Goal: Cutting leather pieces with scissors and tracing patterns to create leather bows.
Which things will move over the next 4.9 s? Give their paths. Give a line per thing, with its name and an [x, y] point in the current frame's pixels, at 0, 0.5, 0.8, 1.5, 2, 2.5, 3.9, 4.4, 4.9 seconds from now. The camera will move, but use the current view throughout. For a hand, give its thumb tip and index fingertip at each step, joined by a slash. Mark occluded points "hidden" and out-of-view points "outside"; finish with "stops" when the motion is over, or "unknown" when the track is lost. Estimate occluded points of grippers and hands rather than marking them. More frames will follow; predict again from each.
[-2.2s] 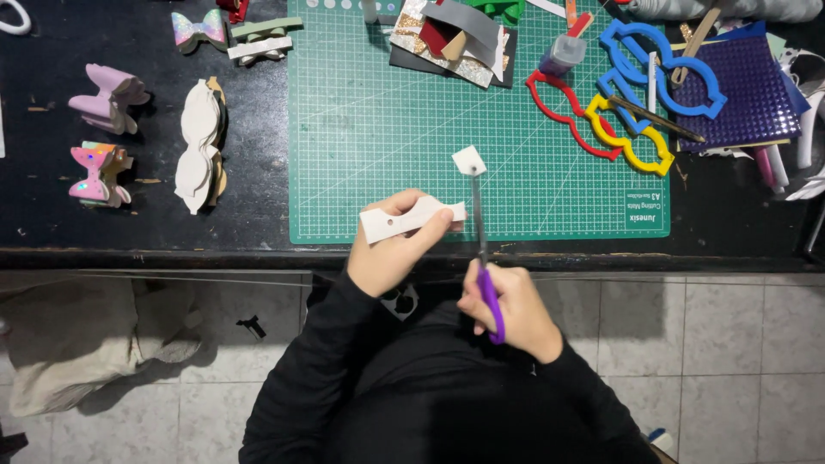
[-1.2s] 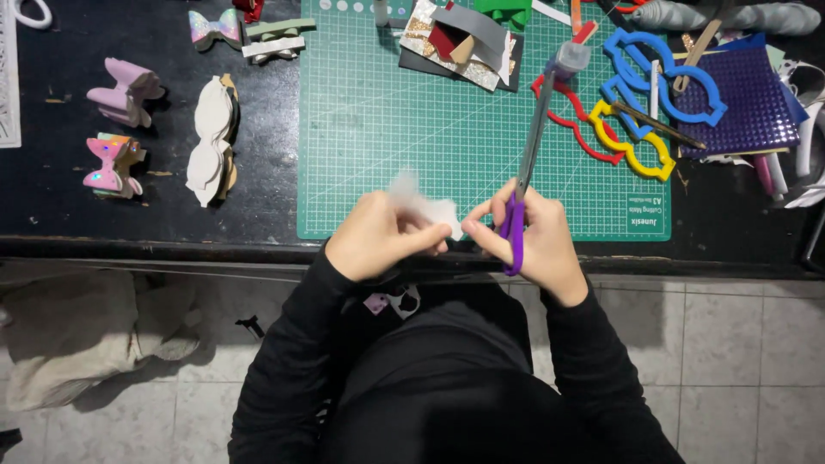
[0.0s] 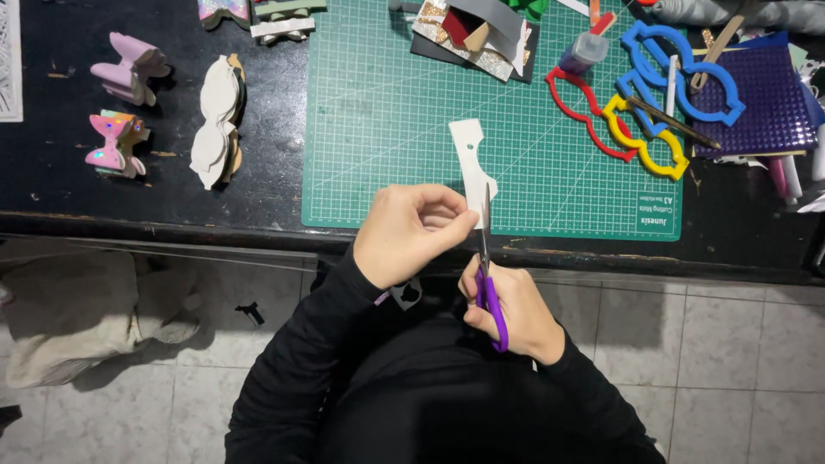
white leather strip: [474, 174] [479, 173] [479, 173] [481, 174] [480, 175] [485, 181] [488, 189] stops
left hand: [471, 216]/[466, 216] [475, 217]/[469, 216] [476, 216]/[472, 216] [479, 219]/[474, 216] [478, 218]/[474, 215] [478, 207]/[472, 206] [481, 197]/[477, 196] stops

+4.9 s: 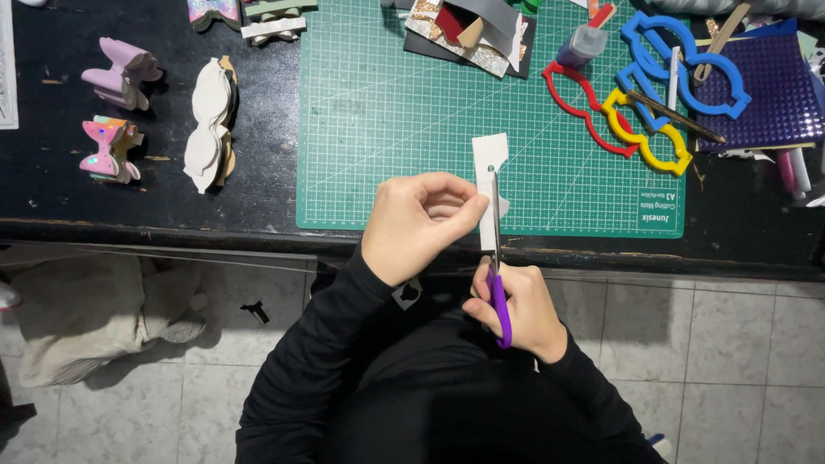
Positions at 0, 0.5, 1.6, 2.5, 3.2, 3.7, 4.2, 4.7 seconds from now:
purple-handled scissors: [496, 269] [498, 268] [498, 265] [492, 261] [493, 266] [497, 264] [493, 263] [538, 226]
white leather strip: [487, 191] [492, 204] [494, 207] [484, 214] [444, 207] [444, 216] [442, 215] [415, 188]
white leather offcut with square end and tail: hidden hidden hidden hidden [502, 199] [506, 217] [503, 216] [382, 300]
left hand: [481, 200]/[478, 197] [486, 201]/[483, 196] [489, 205]/[485, 203] [480, 210]/[476, 208] [467, 200]/[462, 198] [472, 214]/[466, 211] [468, 213]/[465, 212] [437, 184]/[434, 185]
right hand: [459, 303]/[491, 299] [463, 308]/[488, 295] [461, 300]/[489, 291] [456, 287]/[484, 290] [472, 313]/[494, 293] [479, 315]/[497, 292] [470, 304]/[491, 298] [493, 249]/[510, 252]

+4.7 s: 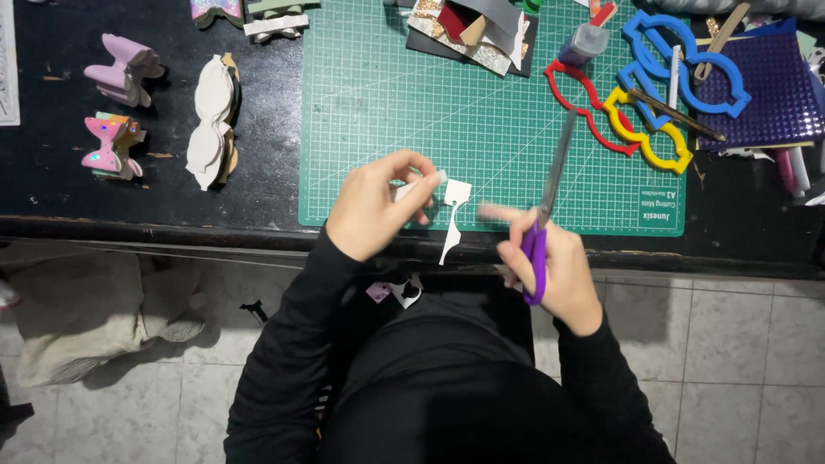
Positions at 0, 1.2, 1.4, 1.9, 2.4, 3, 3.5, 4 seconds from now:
purple-handled scissors: [540, 224] [547, 196] [537, 203] [484, 267] [488, 262] stops
white leather strip: [418, 186] [470, 178] [468, 178] [465, 170] [474, 173] stops
left hand: [439, 181]/[437, 182] [466, 210]/[466, 204] [466, 207]/[464, 204] [465, 198]/[462, 197] [470, 204]/[468, 204] [473, 204]/[470, 205] [474, 204]/[471, 205] [473, 201]/[471, 198]
right hand: [495, 247]/[511, 249] [482, 216]/[520, 216] [477, 234]/[510, 226] [460, 315]/[479, 291] [461, 306]/[477, 284] [459, 302]/[480, 287] [457, 297]/[483, 290] [458, 296]/[486, 291]

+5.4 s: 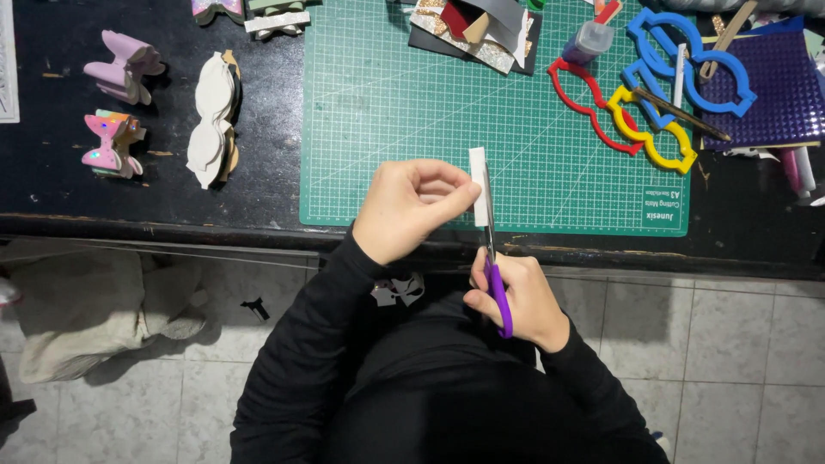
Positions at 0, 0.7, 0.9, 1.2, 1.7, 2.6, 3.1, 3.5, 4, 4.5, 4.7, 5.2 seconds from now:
purple-handled scissors: [492, 259] [498, 258] [498, 258] [498, 258] [498, 258] [499, 259] [499, 259] [498, 258] [527, 242] [467, 295] [497, 287] [573, 269]
white leather strip: [480, 187] [489, 195] [489, 195] [488, 196] [491, 213] [492, 214] [492, 229] [493, 227] [431, 199] [266, 219] [209, 172] [211, 126]
left hand: [474, 193]/[470, 190] [483, 198]/[477, 197] [483, 198]/[478, 197] [483, 198]/[478, 195] [484, 195]/[479, 194] [484, 195]/[480, 195] [488, 200]/[483, 201] [487, 199]/[482, 198] [423, 182]/[425, 177] [245, 205]/[244, 199] [187, 146]/[183, 148] [200, 97]/[187, 89]
right hand: [460, 294]/[489, 290] [461, 293]/[491, 286] [462, 292]/[492, 287] [463, 291]/[493, 289] [462, 298]/[489, 284] [463, 291]/[493, 288] [464, 299]/[487, 283] [460, 290]/[489, 284] [491, 264]/[506, 266] [445, 331]/[468, 308] [465, 315]/[487, 296] [527, 289]/[542, 280]

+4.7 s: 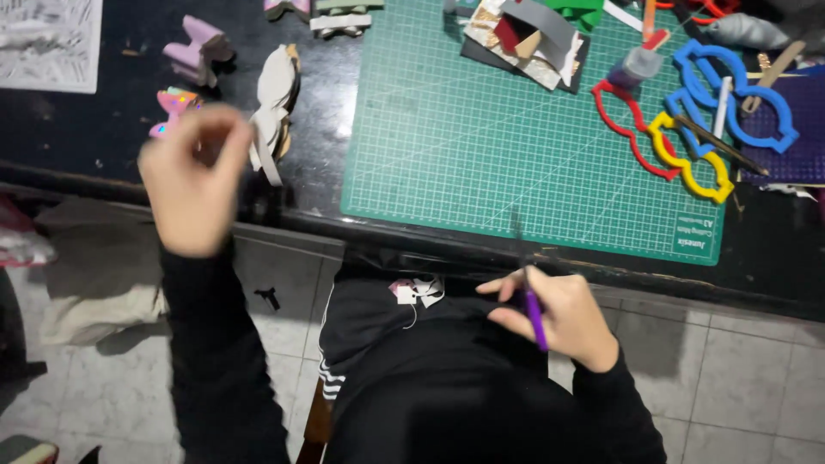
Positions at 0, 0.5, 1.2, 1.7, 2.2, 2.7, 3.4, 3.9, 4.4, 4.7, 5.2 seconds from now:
purple-handled scissors: [527, 289] [601, 279] [738, 232] stops
white leather strip: [266, 155] [274, 114] stops
square leather sheet, shiny purple with black back: [786, 131] [786, 131] [786, 131] [794, 126] outside [519, 183] [509, 192] [494, 201] [498, 196] [501, 193] [510, 192]
left hand: [250, 128]/[245, 131] [261, 85]/[250, 76] [444, 270]/[444, 261] [460, 268]/[462, 261] [483, 243]/[488, 222] [448, 218]/[429, 160] [458, 231]/[450, 206] [473, 243]/[467, 204] [473, 240]/[467, 205] [475, 237]/[469, 202] [473, 246]/[472, 204]
right hand: [493, 314]/[515, 298] [553, 295]/[568, 288] [766, 249]/[774, 216] [782, 142]/outside outside [595, 226]/[588, 214] [557, 207]/[574, 181] [469, 159]/[480, 144] [545, 152]/[557, 142] [699, 313]/[708, 308] [747, 317]/[755, 316]

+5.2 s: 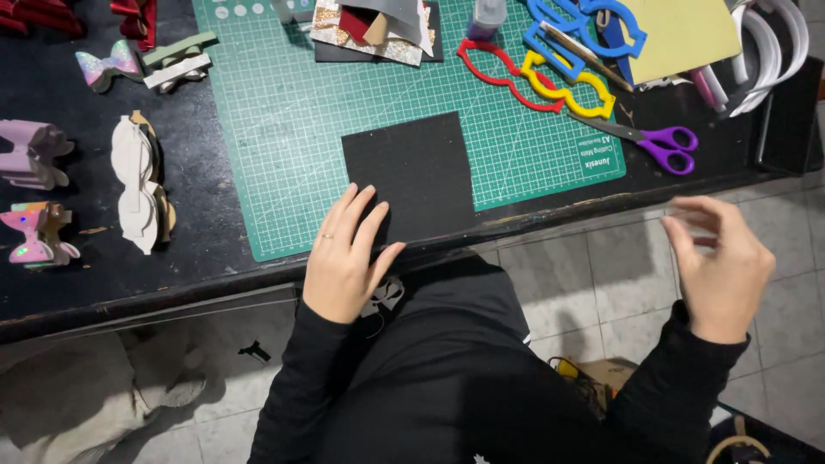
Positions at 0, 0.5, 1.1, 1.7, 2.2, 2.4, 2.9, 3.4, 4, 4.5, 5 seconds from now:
red bow template: [509, 76] [509, 76] [508, 80] [508, 107] [499, 117] [499, 109] [408, 146] [411, 157] stops
left hand: [399, 242]/[380, 202] [383, 245]/[371, 219] [376, 252]/[372, 236] [376, 251]/[371, 235] [374, 251]/[369, 232] [379, 251]/[371, 228] [386, 251]/[378, 226] [378, 186]/[333, 139] [379, 181]/[350, 143] [383, 183]/[359, 144] [383, 185]/[360, 148]
right hand: [675, 215]/[682, 212] [624, 121]/[646, 105] [525, 121]/[526, 102] [526, 126]/[525, 106] [513, 146]/[521, 105] [512, 136]/[526, 94] [441, 162]/[440, 111] [465, 154]/[473, 121] stops

